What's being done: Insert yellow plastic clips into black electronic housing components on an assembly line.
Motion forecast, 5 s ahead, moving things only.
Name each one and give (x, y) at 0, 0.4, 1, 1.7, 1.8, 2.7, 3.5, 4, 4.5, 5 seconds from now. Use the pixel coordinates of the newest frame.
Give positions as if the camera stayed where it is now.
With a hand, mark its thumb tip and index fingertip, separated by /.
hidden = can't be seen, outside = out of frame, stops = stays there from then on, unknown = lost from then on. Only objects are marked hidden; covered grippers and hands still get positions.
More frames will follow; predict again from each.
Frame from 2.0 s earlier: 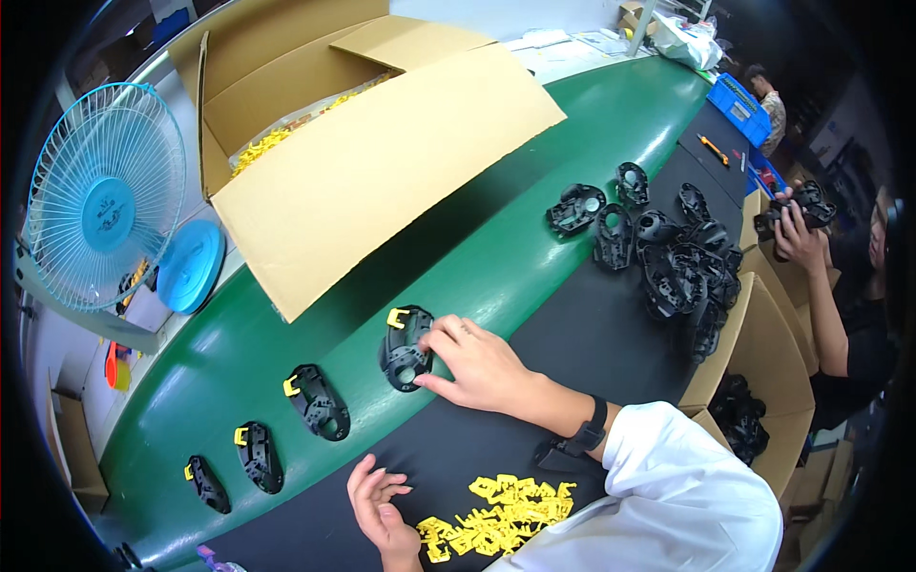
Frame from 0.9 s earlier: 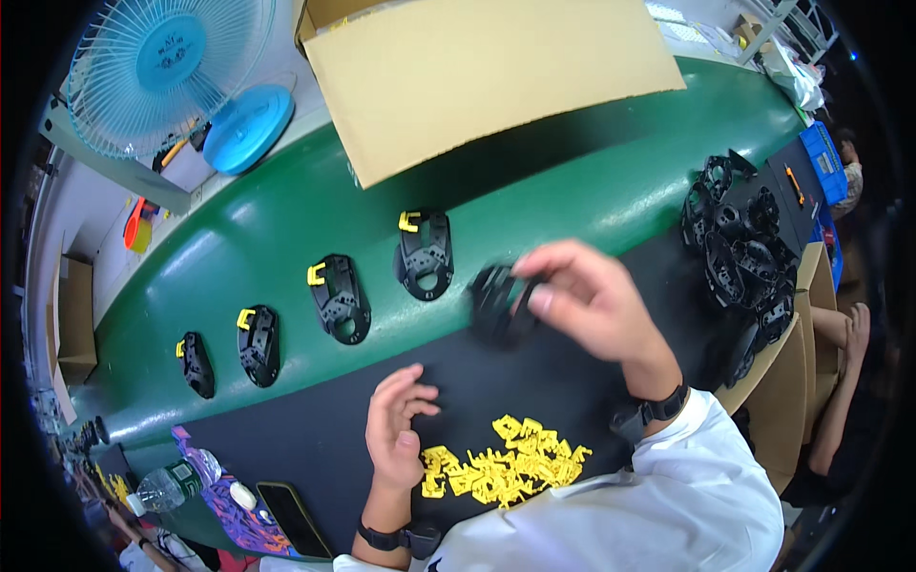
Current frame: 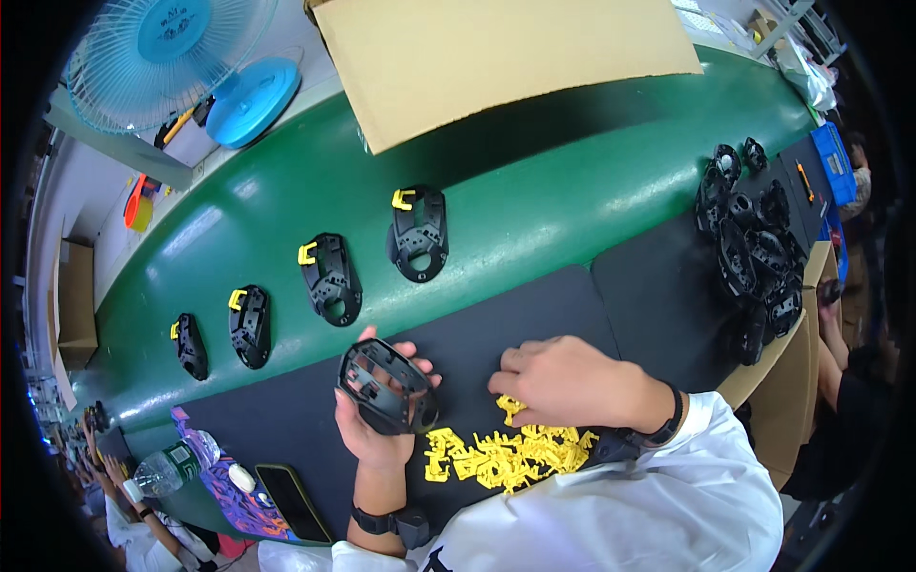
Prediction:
black mouse housing: (388, 386) (389, 387) (367, 391) (309, 395) (273, 415) (233, 415) (259, 393) (270, 392) (279, 390) (307, 386)
pile of yellow plastic clips: (511, 452) (511, 452) (479, 445) (492, 382) (451, 412) stops
yellow plastic clip: hidden hidden hidden hidden hidden hidden hidden (407, 368) (418, 382) (428, 376)
left hand: (328, 389)/(367, 328) (324, 383)/(357, 323) (320, 382)/(345, 318) (284, 420)/(284, 339) (278, 429)/(277, 351) (260, 415)/(279, 343) (288, 395)/(309, 311) unknown
right hand: (525, 422)/(503, 384) (594, 465)/(554, 412) (492, 503)/(450, 479) (481, 461)/(444, 425) (459, 488)/(416, 462) (419, 458)/(392, 456) (399, 366)/(394, 361) (419, 365)/(400, 355) (431, 382)/(406, 364) (435, 384)/(427, 365)

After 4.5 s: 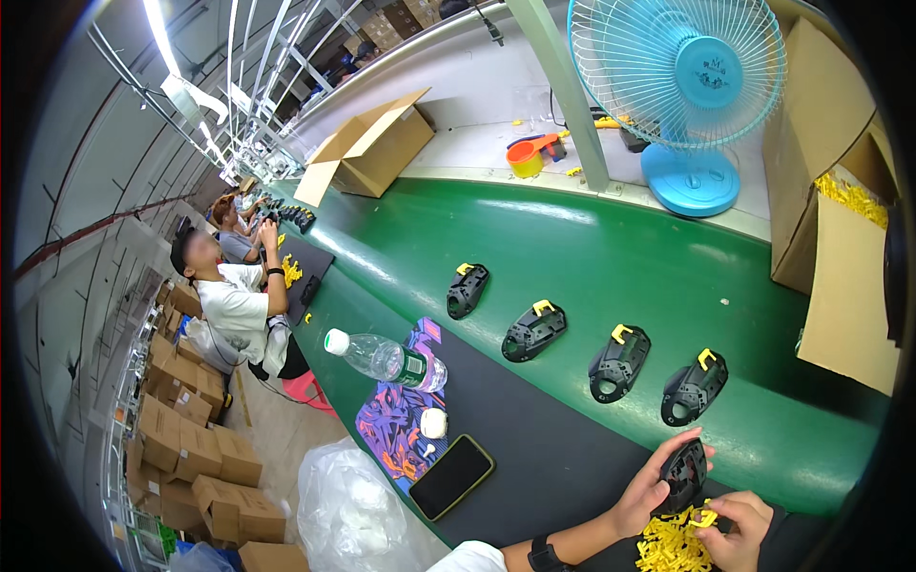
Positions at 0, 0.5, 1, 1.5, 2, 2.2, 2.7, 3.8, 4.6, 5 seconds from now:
black mouse housing: (681, 476) (694, 485) (698, 492) (702, 499) (702, 499) (694, 498) (707, 500) (685, 512) (702, 512) (705, 515)
yellow plastic clip: (703, 518) (719, 521) (708, 519) (714, 530) (711, 531) (704, 525) (715, 528) (697, 537) (708, 539) (716, 539)
left hand: (664, 483)/(695, 430) (690, 507)/(702, 438) (697, 521)/(713, 446) (700, 530)/(720, 452) (702, 534)/(720, 449) (690, 534)/(715, 452) (706, 543)/(724, 451) (666, 554)/(676, 465) (683, 564)/(698, 476) (690, 562)/(703, 481)
right hand: (705, 522)/(712, 504) (715, 528)/(727, 515) (714, 524)/(718, 513) (719, 532)/(723, 523) (717, 534)/(723, 524) (712, 527)/(718, 514) (724, 531)/(720, 518) (689, 550)/(697, 534) (703, 556)/(707, 538) (709, 550)/(714, 536)

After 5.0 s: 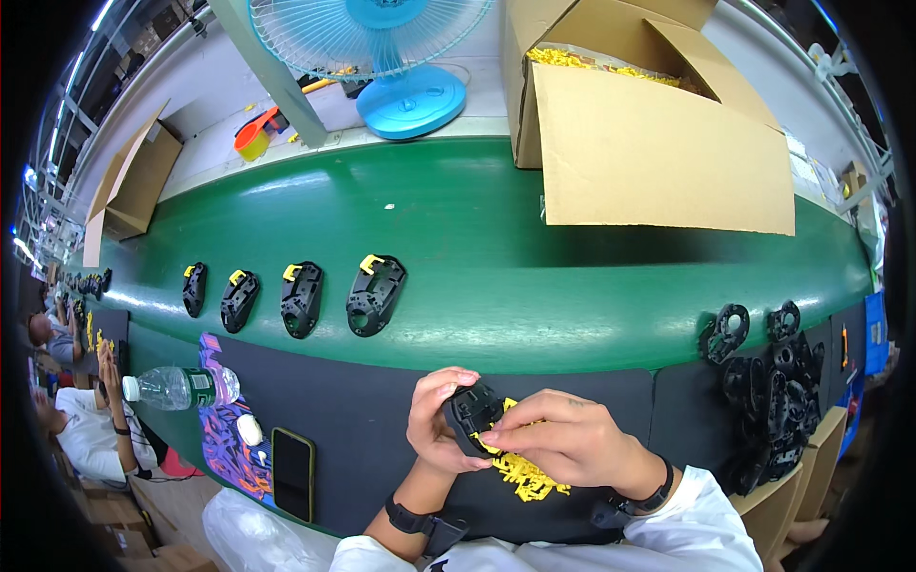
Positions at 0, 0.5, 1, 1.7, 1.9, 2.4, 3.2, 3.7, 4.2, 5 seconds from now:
black mouse housing: (474, 418) (490, 420) (492, 418) (508, 412) (511, 410) (584, 313) (562, 307) stops
black mouse housing: (726, 330) (726, 330) (726, 330) (726, 330) (726, 330) (726, 330) (713, 334) (605, 390) (484, 405) (512, 405)
yellow plastic clip: (488, 442) (506, 440) (509, 441) (514, 441) (510, 436) (571, 310) (575, 277) stops
left hand: (499, 467)/(448, 385) (513, 469)/(467, 387) (514, 469)/(460, 387) (532, 460)/(466, 382) (525, 456)/(467, 376) (511, 391)/(504, 348) (515, 385)/(519, 371) (558, 430)/(543, 380) (410, 417)/(442, 335) (478, 423)/(471, 338)
right hand: (514, 449)/(489, 438) (528, 449)/(507, 439) (527, 460)/(497, 450) (546, 451)/(525, 441) (543, 450)/(525, 441) (576, 365)/(567, 325) (689, 335)/(714, 287) (586, 420)/(608, 369) (579, 408)/(574, 381) (572, 427)/(562, 409)

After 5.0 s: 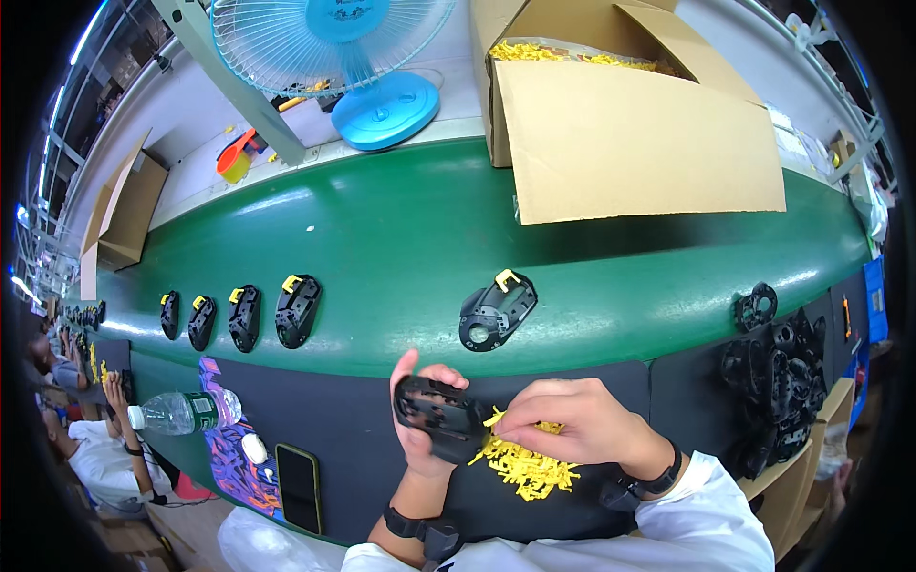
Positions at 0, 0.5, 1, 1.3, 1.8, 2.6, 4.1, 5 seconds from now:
black mouse housing: (439, 418) (473, 426) (481, 429) (491, 431) (492, 433) (538, 289) (521, 294) (521, 294)
black mouse housing: (754, 306) (754, 306) (754, 306) (754, 306) (754, 306) (754, 306) (708, 288) hidden
yellow plastic clip: (494, 419) (492, 450) (490, 446) (500, 446) (505, 376) (509, 282) (502, 268) (502, 268)
left hand: (408, 435)/(410, 349) (500, 472)/(450, 377) (516, 465)/(465, 381) (527, 464)/(481, 379) (539, 461)/(478, 408) (475, 411)/(470, 346) (465, 393)/(485, 366) (460, 421)/(476, 351)
right hand: (509, 439)/(495, 420) (512, 458)/(501, 442) (522, 453)/(500, 443) (536, 452)/(513, 440) (545, 467)/(513, 460) (556, 348)/(556, 298) (662, 291)/(673, 252) (536, 422)/(534, 371)

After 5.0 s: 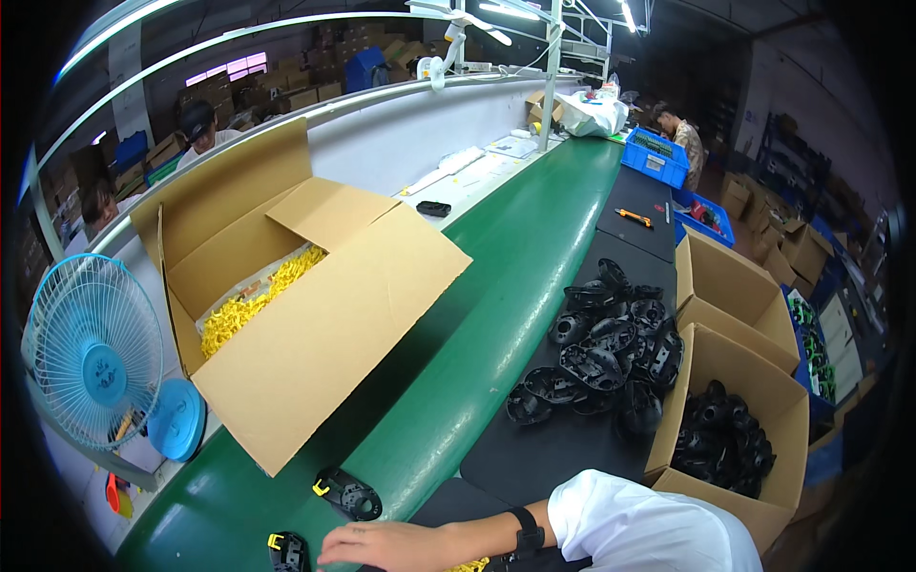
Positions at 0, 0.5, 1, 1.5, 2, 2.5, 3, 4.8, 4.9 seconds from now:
black mouse housing: hidden hidden hidden outside outside outside outside (366, 569) (361, 496)
yellow plastic clip: hidden hidden hidden (381, 571) outside outside outside outside (336, 496)
left hand: outside/(320, 570) outside outside outside outside outside outside outside/(325, 565) outside/(337, 559)
right hand: outside/(334, 570) outside outside outside/(363, 571) outside outside outside outside/(355, 554) (378, 514)/(354, 485)

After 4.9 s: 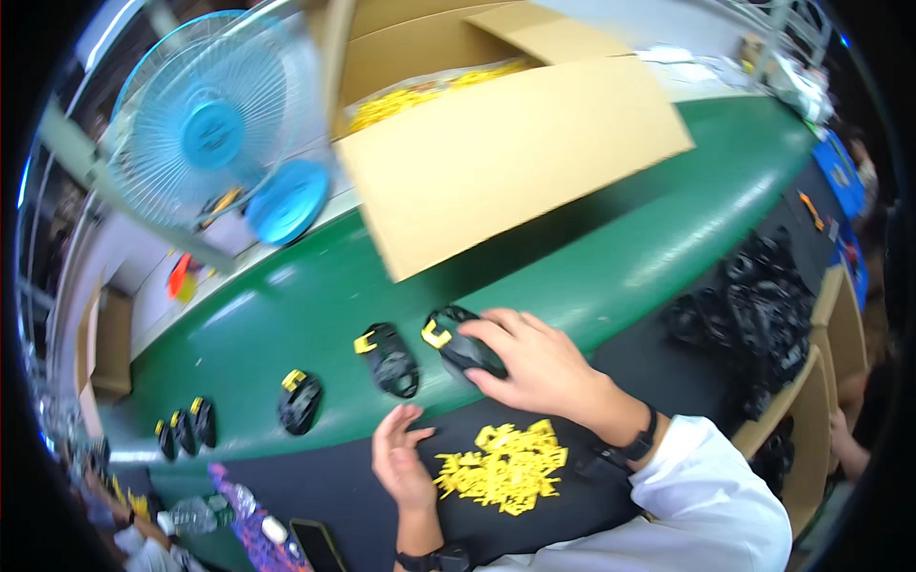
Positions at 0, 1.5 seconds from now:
black mouse housing: (467, 345) (325, 393)
yellow plastic clip: (435, 333) (307, 369)
left hand: (397, 449)/(398, 406) (357, 484)/(352, 454)
right hand: (477, 375)/(470, 331) (425, 476)/(419, 429)

